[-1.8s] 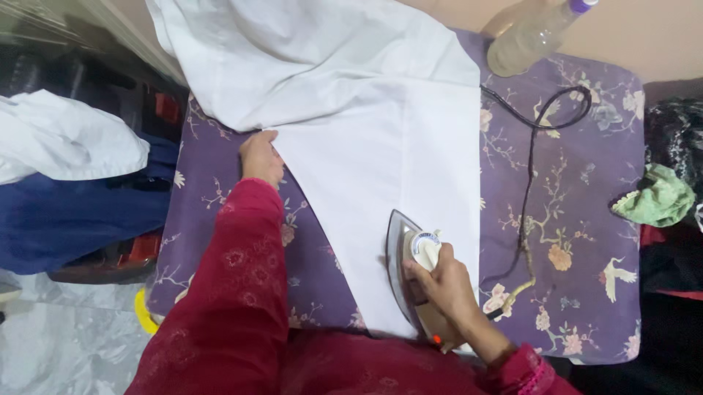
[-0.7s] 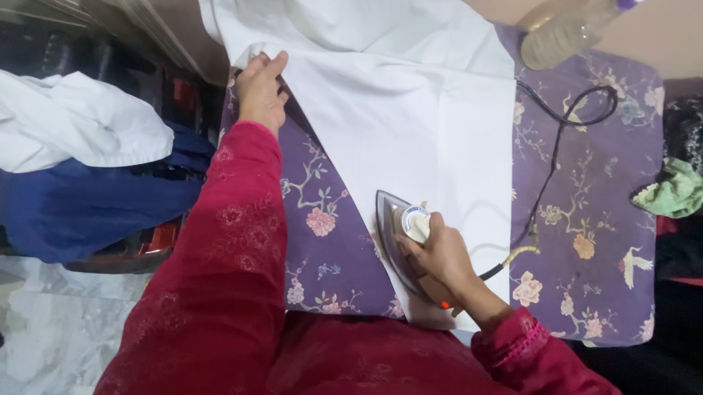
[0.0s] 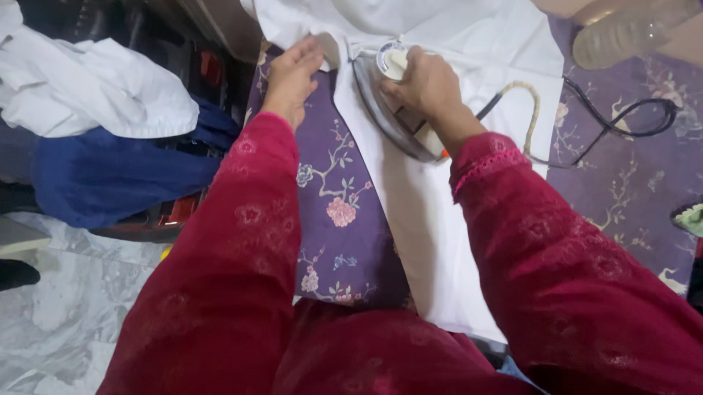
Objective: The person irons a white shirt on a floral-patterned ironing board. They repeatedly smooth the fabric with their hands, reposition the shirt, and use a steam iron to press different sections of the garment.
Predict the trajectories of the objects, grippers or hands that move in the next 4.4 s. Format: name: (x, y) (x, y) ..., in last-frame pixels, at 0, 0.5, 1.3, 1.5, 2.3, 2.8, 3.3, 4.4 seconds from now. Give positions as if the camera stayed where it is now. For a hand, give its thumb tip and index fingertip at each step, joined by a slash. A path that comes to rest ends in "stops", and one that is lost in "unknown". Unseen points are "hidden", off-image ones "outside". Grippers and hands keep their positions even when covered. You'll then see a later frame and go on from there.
cream electric iron: (400, 108) (399, 201) (394, 149) (419, 248) (466, 145) (460, 220) (488, 230) (510, 288)
white shirt: (456, 99) (436, 117) (454, 104) (442, 118) stops
left hand: (317, 60)/(313, 42) (315, 36)/(311, 18) (338, 115)/(334, 115) (403, 159)/(394, 140) (403, 198)/(390, 157) stops
right hand: (383, 84)/(411, 71) (379, 184)/(408, 176) (373, 134)/(396, 107) (419, 256)/(441, 231) (464, 130)/(494, 113) (464, 220)/(492, 210) (493, 218)/(523, 220) (521, 274)/(552, 280)

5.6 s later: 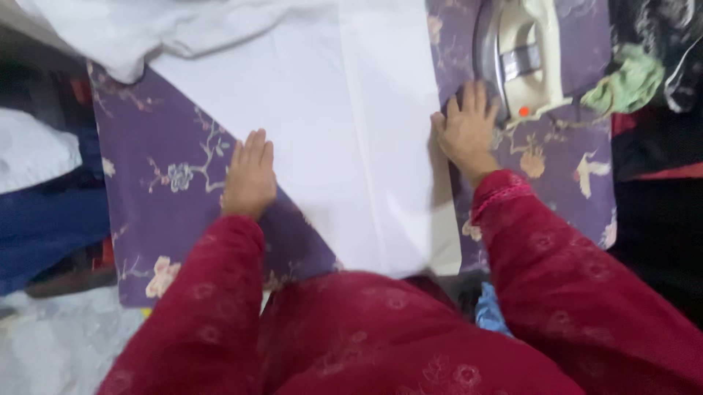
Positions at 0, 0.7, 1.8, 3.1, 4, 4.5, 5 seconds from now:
white shirt: (324, 88) (348, 123) (342, 104) (346, 148) (366, 142) (357, 125) (344, 76)
left hand: (269, 165)/(267, 139) (286, 169)/(285, 169) (211, 78)/(219, 84) (174, 38)/outside (197, 102)/(191, 74) (130, 74)/(125, 66) outside
right hand: (437, 115)/(453, 99) (458, 131)/(462, 129) (434, 27)/(434, 25) (424, 42)/(430, 36) outside outside outside

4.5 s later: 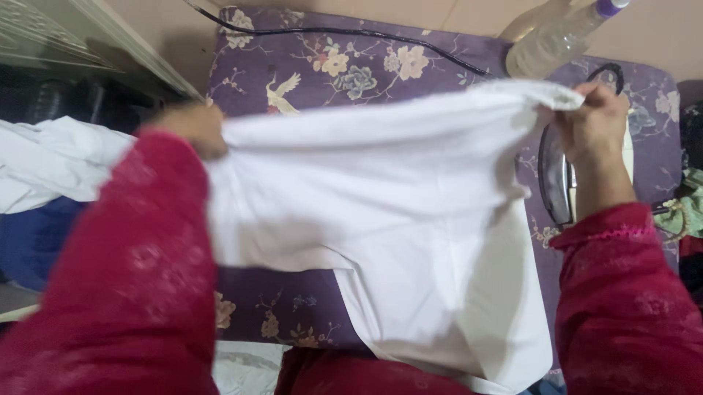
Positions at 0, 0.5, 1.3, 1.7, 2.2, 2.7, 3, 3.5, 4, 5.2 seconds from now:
cream electric iron: (571, 181) (571, 181) (571, 181) (571, 181) (571, 181) (578, 194) (487, 269) (344, 192) (347, 178) (310, 189)
white shirt: (401, 203) (397, 155) (373, 157) (367, 179) (358, 188) (373, 198) (376, 186) (348, 178) (335, 176) (344, 163)
left hand: (215, 142)/(213, 133) (231, 38)/(232, 36) (357, 299)/(361, 295) (345, 338)/(348, 334) (317, 317)/(314, 315) (245, 226)/(251, 226) (271, 226)/(270, 221) (258, 241)/(259, 240) (251, 240)/(255, 242) (257, 242)/(262, 246)
right hand: (565, 99)/(575, 91) (551, 45)/(567, 16) (517, 279)/(523, 282) (516, 337)/(520, 336) (594, 257)/(614, 265) (584, 168)/(600, 165) (476, 265)/(494, 239) (313, 180)/(334, 158) (322, 162)/(350, 153) (276, 169)/(303, 161)

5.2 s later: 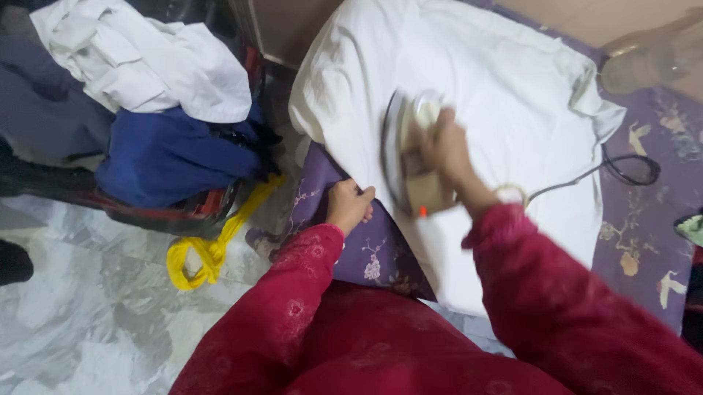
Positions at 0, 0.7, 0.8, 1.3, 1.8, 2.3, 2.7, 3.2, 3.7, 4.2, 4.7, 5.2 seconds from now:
cream electric iron: (418, 154) (402, 124) (406, 133) (498, 313) (445, 255) (413, 206) (511, 294) (464, 217) (436, 66) (453, 154) (511, 248) (500, 85)
white shirt: (461, 137) (462, 141) (462, 141) (472, 176) (481, 172) (474, 160) (465, 161) (439, 158) stops
left hand: (372, 190)/(372, 195) (350, 207)/(353, 209) (355, 208)/(357, 209) (365, 190)/(368, 195) (350, 188)/(350, 187) (343, 170)/(338, 167) (370, 174)/(353, 174) (347, 184)/(338, 184) (343, 190)/(336, 188) (346, 182)/(337, 177) (429, 227)/(411, 190) (429, 221)/(409, 185)
right hand: (414, 124)/(438, 123) (389, 97)/(409, 80) (394, 110)/(413, 88) (492, 308)/(500, 281) (429, 242)/(444, 221) (396, 194)/(414, 170) (496, 289)/(511, 278) (449, 215)/(462, 192) (417, 44)/(443, 25) (442, 146)/(465, 128) (491, 240)/(519, 232) (485, 60)/(517, 49)

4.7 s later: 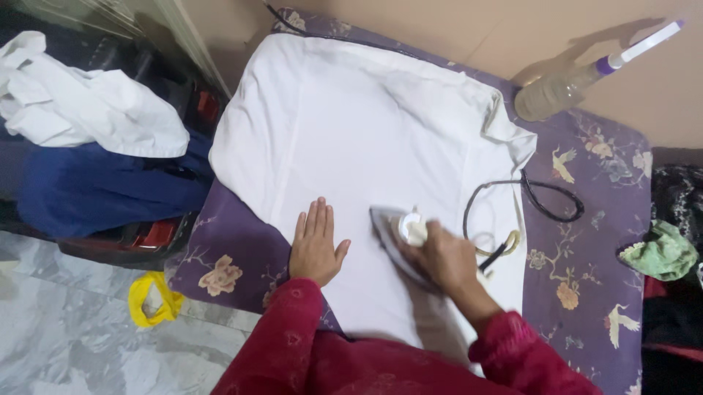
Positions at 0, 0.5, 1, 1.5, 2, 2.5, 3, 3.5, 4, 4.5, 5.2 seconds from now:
cream electric iron: (415, 248) (400, 98) (402, 131) (430, 245) (420, 97) (421, 145) (464, 292) (502, 158) (482, 202) (483, 281) (546, 172)
right hand: (403, 243)/(430, 234) (388, 75)/(414, 63) (395, 106)/(419, 95) (426, 228)/(450, 229) (411, 73)/(436, 61) (416, 124)/(440, 111) (459, 278)/(482, 277) (498, 138)/(524, 128) (480, 188)/(506, 179) (479, 277)/(503, 277) (543, 150)/(573, 146)

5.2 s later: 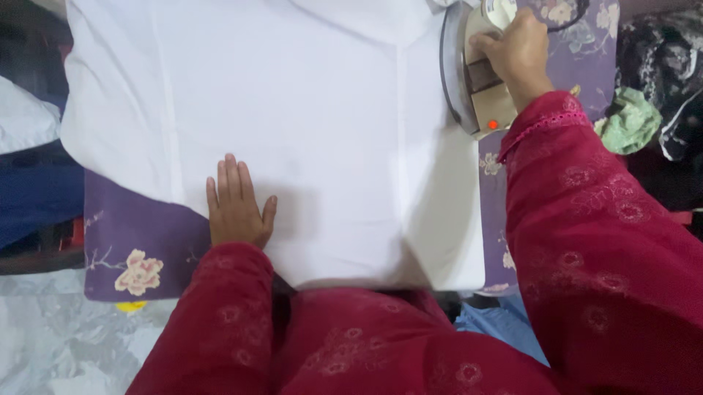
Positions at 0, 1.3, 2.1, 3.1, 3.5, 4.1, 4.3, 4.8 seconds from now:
cream electric iron: (480, 71) (485, 80) (327, 177) (310, 235) (456, 193) (549, 164) (556, 164) (556, 164)
white shirt: (286, 121) (286, 121) (286, 121) (286, 121) (286, 121) (274, 107) (278, 111) (292, 124)
left hand: (272, 198)/(239, 164) (274, 198)/(238, 164) (235, 200)/(197, 173) (217, 191)/(186, 164) (187, 206)/(168, 181) (151, 182)/(149, 180) (161, 185)/(158, 182) (173, 226)/(176, 219)
right hand: (473, 44)/(506, 30) (482, 56)/(503, 49) (323, 149)/(348, 139) (310, 221)/(333, 204) (451, 167)/(478, 162) (515, 141)/(543, 122) (457, 174)/(469, 165) (473, 230)/(475, 237)

